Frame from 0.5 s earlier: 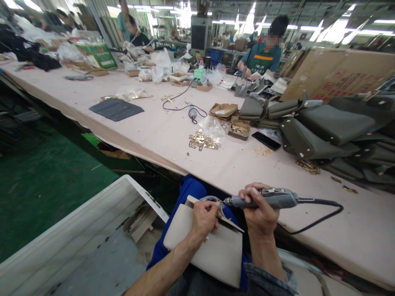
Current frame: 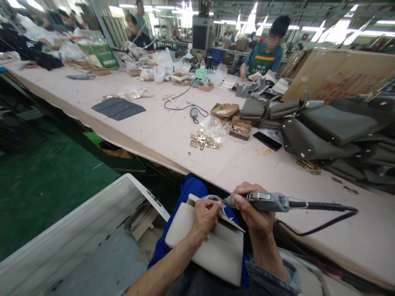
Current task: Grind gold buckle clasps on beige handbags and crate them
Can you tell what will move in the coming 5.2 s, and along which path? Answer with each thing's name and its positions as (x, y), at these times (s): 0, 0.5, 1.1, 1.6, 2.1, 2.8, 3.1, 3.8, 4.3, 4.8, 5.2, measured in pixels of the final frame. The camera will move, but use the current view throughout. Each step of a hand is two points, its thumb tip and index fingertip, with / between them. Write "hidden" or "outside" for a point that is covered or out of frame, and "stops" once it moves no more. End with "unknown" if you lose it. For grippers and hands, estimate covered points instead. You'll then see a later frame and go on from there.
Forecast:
grey corded rotary tool: (259, 201) (266, 197) (265, 197) (263, 196) (260, 193) (262, 195) (260, 196) (263, 198) (263, 199) (264, 204) (263, 204)
left hand: (221, 201)/(223, 215) (222, 202)/(223, 214) (221, 201)/(223, 215) (220, 201)/(223, 214) (220, 201)/(223, 214) (219, 197)/(221, 207) stops
right hand: (239, 199)/(248, 194) (263, 187)/(266, 189) (259, 186)/(264, 188) (258, 184)/(263, 185) (254, 182)/(260, 183) (258, 184)/(263, 185) (258, 185)/(262, 187) (261, 187)/(264, 188) (259, 187)/(263, 190) (252, 191)/(256, 192) (251, 191)/(254, 194)

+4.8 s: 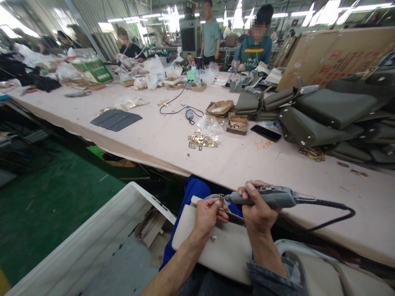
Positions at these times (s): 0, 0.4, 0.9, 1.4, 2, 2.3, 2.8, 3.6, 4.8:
right hand: (250, 185)/(253, 187) (248, 186)/(252, 188) (252, 187)/(255, 188) (250, 188)/(253, 188) (252, 189)/(255, 189) (253, 187)/(255, 188) (255, 186)/(259, 189) (259, 184)/(262, 189) (255, 187)/(260, 189)

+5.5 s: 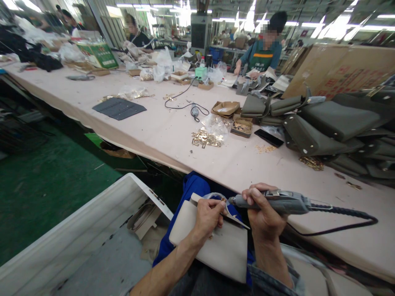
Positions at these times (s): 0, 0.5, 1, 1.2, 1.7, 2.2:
grey corded rotary tool: (270, 202) (267, 201) (252, 190) (251, 189) (247, 198) (313, 202)
right hand: (254, 190)/(258, 191) (249, 191)/(254, 190) (230, 185)/(236, 184) (228, 188)/(233, 186) (225, 202)/(229, 199) (298, 195)/(304, 194)

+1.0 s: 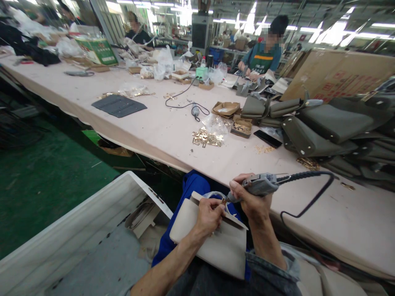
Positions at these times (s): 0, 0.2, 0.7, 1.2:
grey corded rotary tool: (253, 187) (253, 187) (249, 195) (312, 199)
right hand: (232, 183)/(237, 182) (230, 185)/(235, 184) (227, 199)/(231, 197) (297, 192)/(303, 191)

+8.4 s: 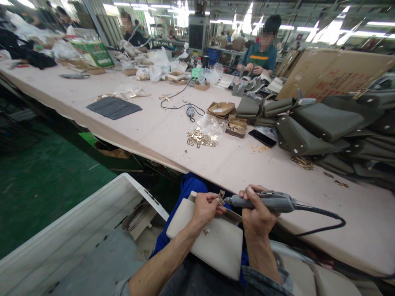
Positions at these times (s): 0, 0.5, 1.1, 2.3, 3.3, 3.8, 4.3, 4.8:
grey corded rotary tool: (260, 201) (260, 201) (261, 202) (261, 203) (260, 204) (249, 199) (238, 194) (243, 194)

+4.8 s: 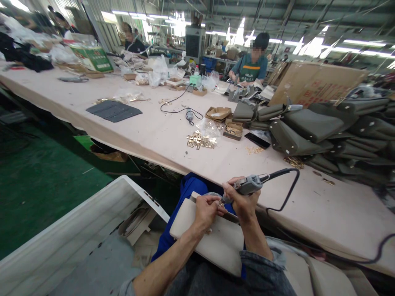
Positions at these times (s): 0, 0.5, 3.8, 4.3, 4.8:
grey corded rotary tool: (243, 187) (277, 183) hidden hidden hidden
beige handbag: (137, 223) (137, 223) (137, 223) (123, 222) (100, 220)
left hand: (223, 199)/(222, 199) (223, 196)/(223, 197) (135, 231)/(137, 233) unknown
right hand: (225, 185)/(231, 185) (273, 171)/(279, 178) (160, 164)/(158, 153) (161, 162)/(160, 152) (171, 163)/(165, 154)

